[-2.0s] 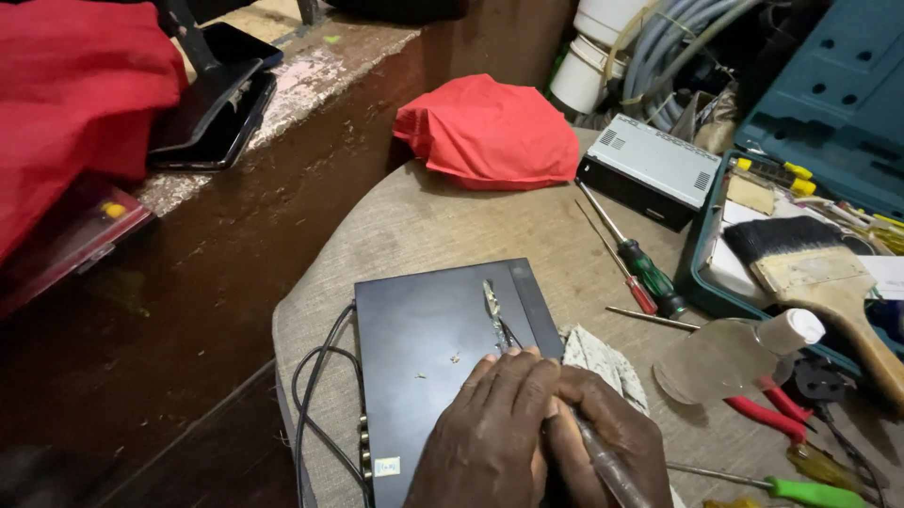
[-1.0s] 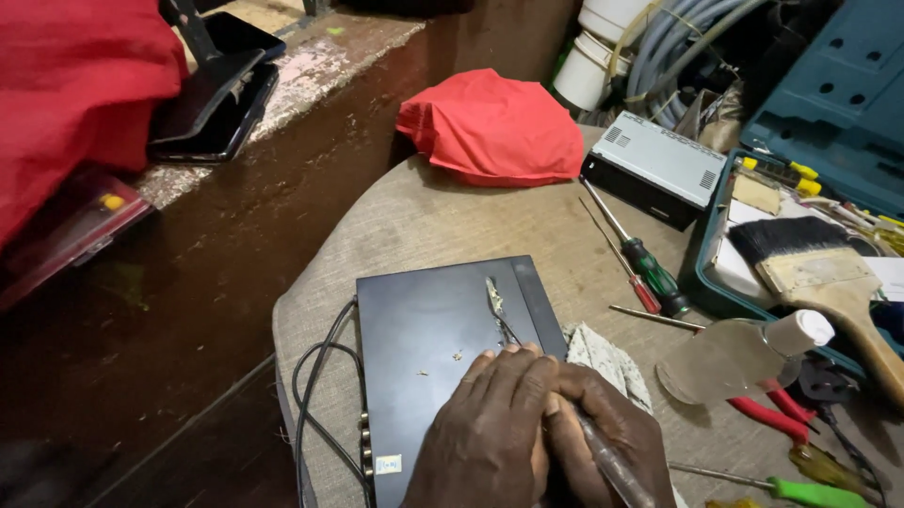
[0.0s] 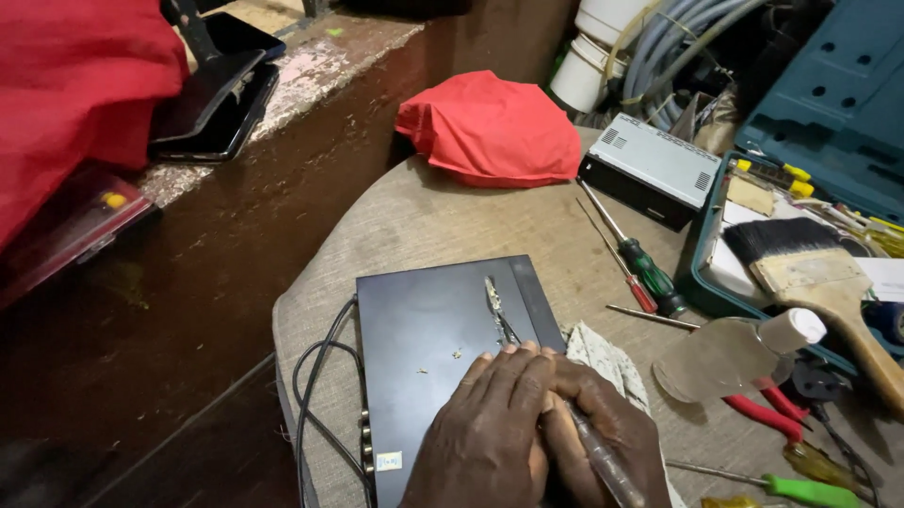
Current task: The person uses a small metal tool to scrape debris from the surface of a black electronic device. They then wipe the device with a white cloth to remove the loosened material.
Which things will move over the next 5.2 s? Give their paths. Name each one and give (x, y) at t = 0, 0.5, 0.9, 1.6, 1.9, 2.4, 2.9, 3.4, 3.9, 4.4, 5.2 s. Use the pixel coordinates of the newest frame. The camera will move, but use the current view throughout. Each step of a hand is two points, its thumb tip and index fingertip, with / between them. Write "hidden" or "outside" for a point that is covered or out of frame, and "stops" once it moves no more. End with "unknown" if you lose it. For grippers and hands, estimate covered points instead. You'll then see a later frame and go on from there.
left hand: (533, 417)/(551, 355) (537, 413)/(550, 355) (531, 414)/(547, 350) (542, 407)/(554, 350) (544, 399)/(553, 353) (540, 410)/(552, 349) (536, 405)/(547, 346) (535, 394)/(544, 344) (536, 405)/(545, 347) (530, 413)/(541, 341) (540, 414)/(548, 347)
right hand: (545, 404)/(529, 375) (548, 397)/(530, 374) (546, 399)/(527, 371) (553, 393)/(534, 375) (553, 391)/(535, 376) (551, 392)/(532, 376) (547, 395)/(532, 373) (551, 384)/(531, 367) (553, 385)/(531, 366) (542, 384)/(523, 363) (555, 383)/(535, 367)

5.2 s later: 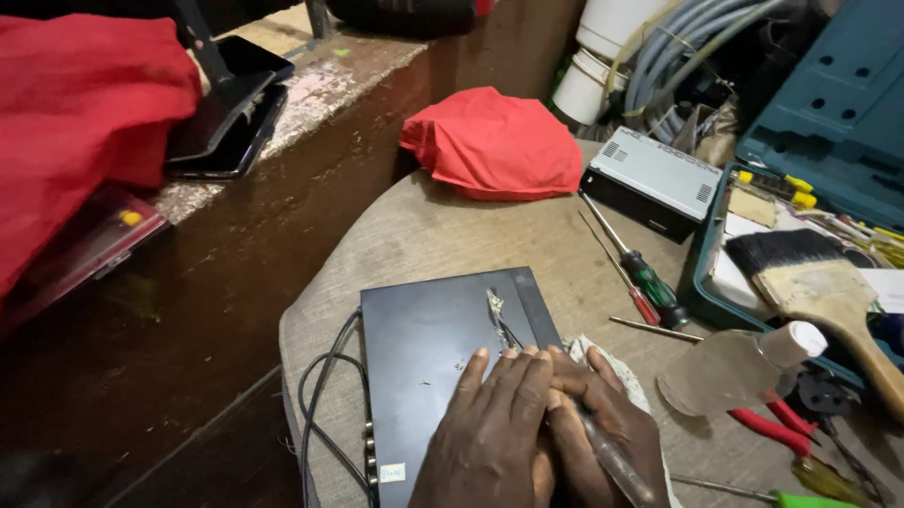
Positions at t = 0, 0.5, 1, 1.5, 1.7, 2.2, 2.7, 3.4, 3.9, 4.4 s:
clear-handled screwdriver: (575, 405) (570, 400) (572, 401) (580, 405) (570, 398) (562, 390) stops
left hand: (541, 428)/(549, 361) (540, 421)/(547, 357) (538, 425)/(545, 352) (546, 432)/(553, 354) (544, 433)/(548, 350) (542, 396)/(542, 349) (526, 436)/(538, 342) stops
right hand: (557, 398)/(536, 381) (551, 395)/(527, 378) (549, 395)/(529, 378) (560, 397)/(536, 380) (554, 395)/(533, 374) (549, 385)/(524, 367) (537, 389)/(520, 356) (554, 390)/(518, 359) (544, 394)/(517, 367) (541, 386)/(523, 358)

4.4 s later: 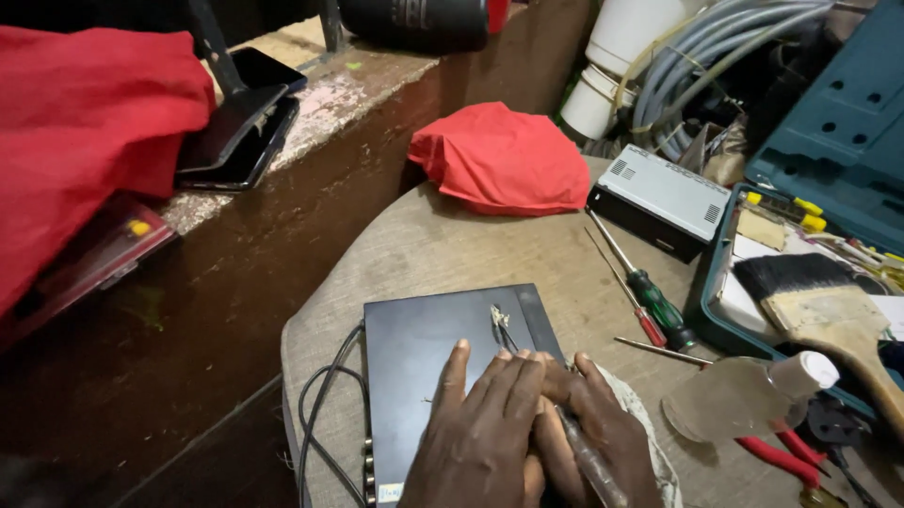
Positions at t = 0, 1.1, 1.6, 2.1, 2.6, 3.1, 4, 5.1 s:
left hand: (526, 453)/(544, 360) (525, 455)/(537, 365) (530, 442)/(539, 358) (533, 440)/(537, 357) (532, 440)/(541, 363) (537, 428)/(540, 358) (537, 435)/(538, 354) (535, 449)/(542, 356)
right hand: (541, 405)/(523, 376) (543, 408)/(522, 376) (542, 408)/(532, 367) (540, 402)/(520, 375) (545, 401)/(523, 375) (542, 403)/(524, 371) (546, 405)/(535, 359) (546, 401)/(529, 369)

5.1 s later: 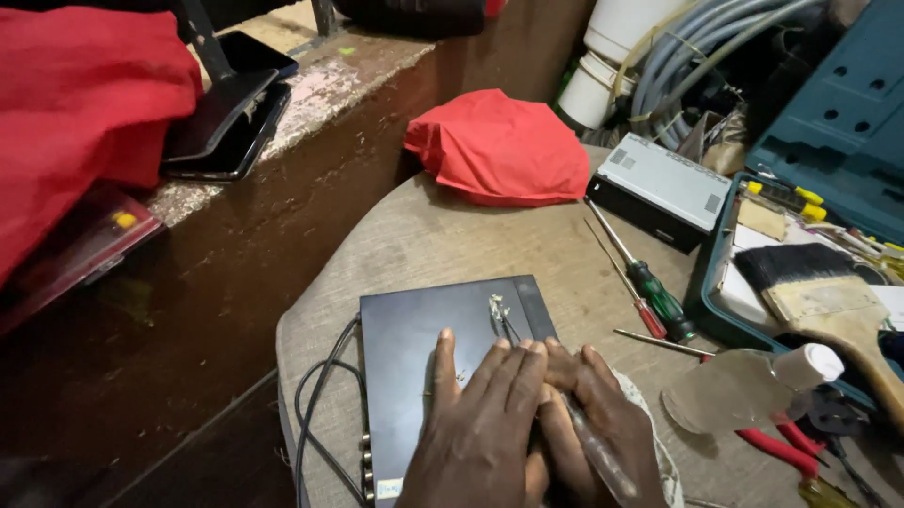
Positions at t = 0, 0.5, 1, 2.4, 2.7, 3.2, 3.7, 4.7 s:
left hand: (536, 446)/(543, 352) (540, 427)/(541, 348) (536, 433)/(538, 349) (538, 433)/(536, 352) (534, 453)/(535, 350) (532, 431)/(535, 349) (534, 437)/(536, 352) (535, 422)/(532, 344)

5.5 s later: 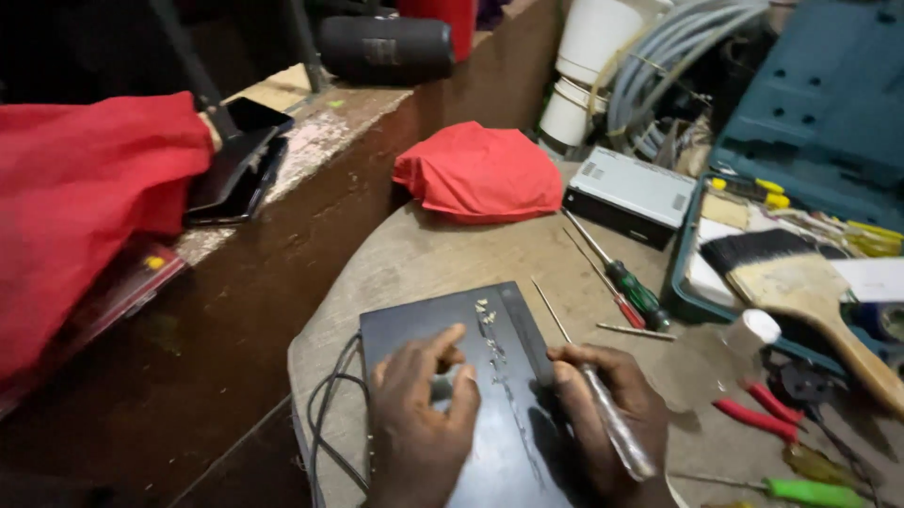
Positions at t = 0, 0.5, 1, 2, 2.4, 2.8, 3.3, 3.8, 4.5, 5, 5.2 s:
clear-handled screwdriver: (589, 377) (602, 367) (613, 384) (575, 414) (566, 424) (556, 415) (556, 415) stops
black DVD player: (463, 416) (476, 420) (485, 436) stops
left hand: (467, 374)/(461, 332) (426, 332)/(429, 311) (435, 331)/(434, 307) (612, 476)/(588, 431) (636, 500)/(612, 449) (626, 490)/(601, 439) (569, 423)/(595, 439) (616, 468)/(589, 440) (566, 429)/(589, 449) (616, 469)/(588, 436) (622, 474)/(591, 435)
right hand: (562, 371)/(566, 354) (578, 363)/(573, 342) (572, 367)/(596, 377) (548, 406)/(537, 384) (541, 403)/(531, 391) (530, 407)/(519, 383) (529, 402)/(519, 375) (530, 402)/(521, 379) (535, 403)/(519, 363) (529, 404)/(518, 375) (536, 401)/(522, 364)

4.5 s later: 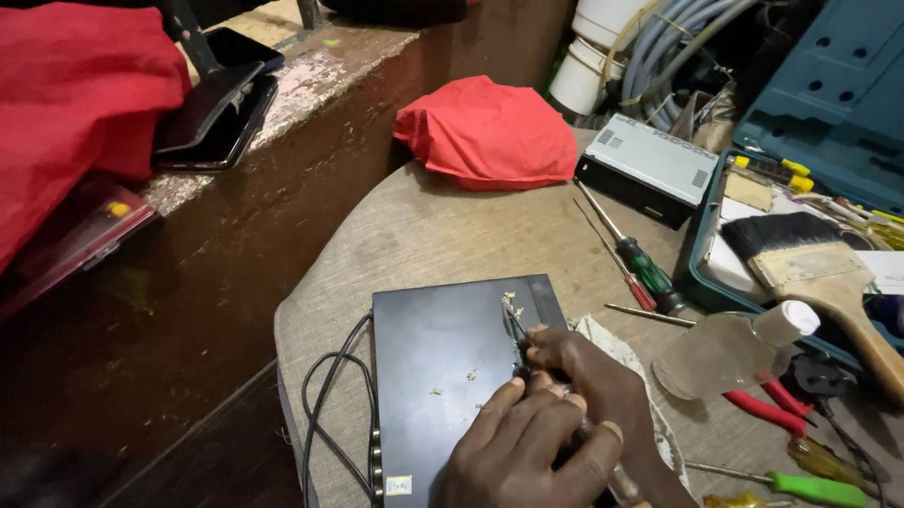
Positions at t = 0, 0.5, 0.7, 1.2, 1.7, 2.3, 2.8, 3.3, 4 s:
left hand: (582, 417)/(608, 441) (646, 471)/(608, 427) (645, 471)/(610, 426) (634, 466)/(608, 424) (647, 463)/(610, 430) (651, 466)/(608, 434) (631, 466)/(611, 420) (625, 469)/(610, 422) (654, 465)/(606, 429)
right hand: (539, 384)/(525, 339) (533, 384)/(523, 352) (541, 381)/(527, 341) (531, 375)/(525, 326) stops

